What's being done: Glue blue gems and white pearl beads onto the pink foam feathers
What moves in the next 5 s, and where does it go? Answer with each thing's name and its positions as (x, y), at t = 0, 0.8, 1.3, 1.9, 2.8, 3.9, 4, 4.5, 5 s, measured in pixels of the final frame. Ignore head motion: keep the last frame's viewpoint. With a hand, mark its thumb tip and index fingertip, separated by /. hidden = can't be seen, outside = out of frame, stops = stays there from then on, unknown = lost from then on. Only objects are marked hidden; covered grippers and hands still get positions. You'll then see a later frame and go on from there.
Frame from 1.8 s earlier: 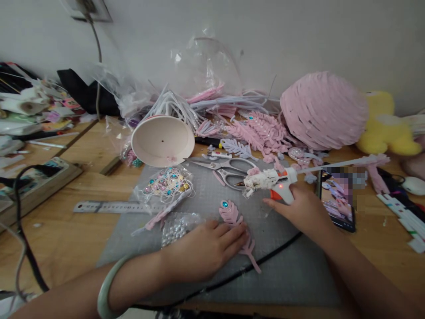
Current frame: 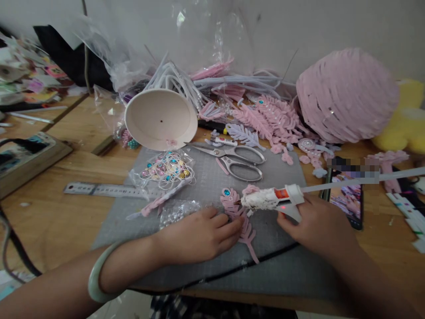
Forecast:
white hot glue gun: (278, 198) (279, 171) (264, 161) stops
white pearl bead: hidden hidden hidden (267, 192) (254, 205) (233, 204) stops
right hand: (284, 208)/(287, 208) (273, 186)/(284, 188) (285, 158)/(279, 164) (265, 188)/(264, 188) (255, 208)/(251, 200) (239, 206)/(231, 211) (239, 206)/(230, 210) (242, 214)/(233, 212) (241, 215)/(234, 212)

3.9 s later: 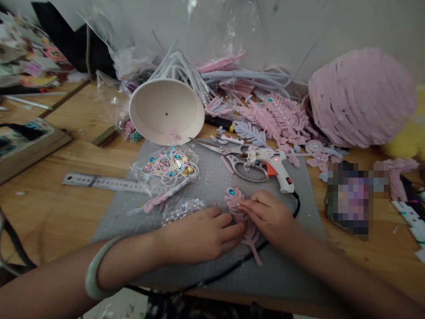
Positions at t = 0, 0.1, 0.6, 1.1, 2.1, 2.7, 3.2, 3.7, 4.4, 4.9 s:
white hot glue gun: (272, 162) (272, 162) (272, 162) (272, 162) (272, 162) (272, 163) (304, 162) (321, 171) (287, 207) (285, 208)
pink feather with blue gem: (243, 222) (243, 222) (242, 222) (243, 221) (243, 222) (243, 221) (241, 221) (239, 216) stops
left hand: (229, 245)/(241, 235) (229, 245)/(241, 235) (229, 245)/(241, 236) (229, 245)/(241, 236) (231, 245)/(239, 236) (229, 243)/(242, 237) (236, 253)/(252, 241) (234, 241)/(246, 232) (238, 253)/(237, 241) (237, 253)/(238, 241)
right hand: (244, 207)/(235, 211) (245, 207)/(235, 210) (248, 216)/(237, 213) (247, 217)/(238, 212) (247, 217)/(237, 212) (281, 176)/(287, 174) (300, 179)/(299, 180) (294, 188)/(310, 193) (290, 215)/(282, 219) (290, 215)/(283, 222)

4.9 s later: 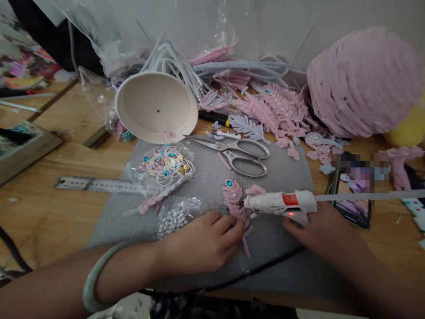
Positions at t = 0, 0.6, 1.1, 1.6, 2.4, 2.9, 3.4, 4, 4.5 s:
white hot glue gun: (284, 204) (285, 204) (290, 162) (274, 160) stops
white pearl bead: hidden hidden hidden hidden (271, 197) (262, 200) (247, 205) (236, 204) (239, 202)
right hand: (290, 211)/(283, 217) (289, 216)/(285, 224) (279, 179)/(291, 178) (294, 161)/(284, 164) (271, 191)/(268, 195) (260, 202)/(257, 196) (250, 203)/(244, 203) (242, 202)/(232, 207) (245, 204)/(236, 203)

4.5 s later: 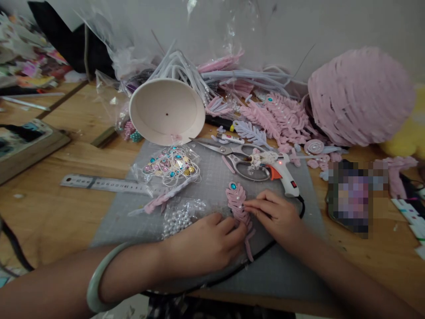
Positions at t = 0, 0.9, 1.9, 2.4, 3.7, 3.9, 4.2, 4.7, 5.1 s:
clear bag of white pearl beads: (183, 217) (183, 217) (183, 217) (191, 241) (195, 239) (196, 234) (187, 240) (186, 212) (186, 212)
left hand: (235, 251)/(236, 243) (235, 251)/(236, 243) (232, 226)/(237, 219) (215, 216)/(214, 225) (218, 204)/(210, 223) (218, 201)/(209, 220) (217, 199)/(208, 216) (231, 241)/(214, 239) (228, 260)/(249, 247)
right hand: (249, 207)/(240, 206) (243, 209)/(238, 211) (250, 214)/(244, 214) (224, 232)/(226, 236) unknown

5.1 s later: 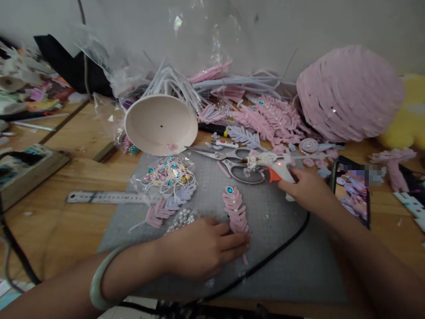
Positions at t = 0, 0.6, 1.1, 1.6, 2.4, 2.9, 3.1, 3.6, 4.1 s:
white hot glue gun: (274, 165) (298, 193) (287, 212) (287, 214) (291, 212) (276, 163) (270, 164) stops
left hand: (227, 264)/(247, 249) (230, 277)/(239, 251) (229, 276)/(234, 255) stops
right hand: (278, 179)/(284, 184) (286, 214)/(315, 225) (290, 227)/(286, 225) (293, 228)/(289, 228) (294, 227)/(306, 237) (273, 171)/(285, 188) (283, 164)/(287, 166) (254, 204)/(253, 207) (253, 214)/(246, 210)

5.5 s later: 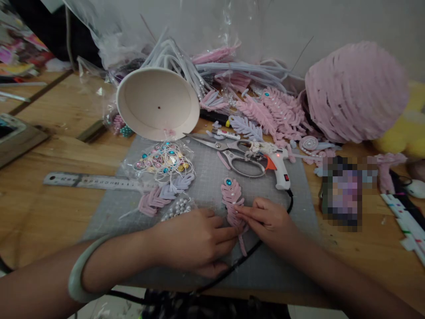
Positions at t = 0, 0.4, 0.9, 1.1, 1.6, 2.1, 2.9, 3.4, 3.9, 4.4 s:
white hot glue gun: (273, 159) (273, 159) (273, 159) (273, 159) (273, 159) (272, 158) (332, 165) (292, 220) (288, 223) (299, 214)
right hand: (242, 214)/(230, 209) (246, 215)/(237, 211) (242, 213)/(234, 213) (242, 213)/(233, 212) (242, 213)/(233, 215) (275, 168)/(284, 175) (304, 185)/(309, 189) (290, 230)/(286, 230) (294, 232)/(290, 238) (296, 227)/(298, 229)

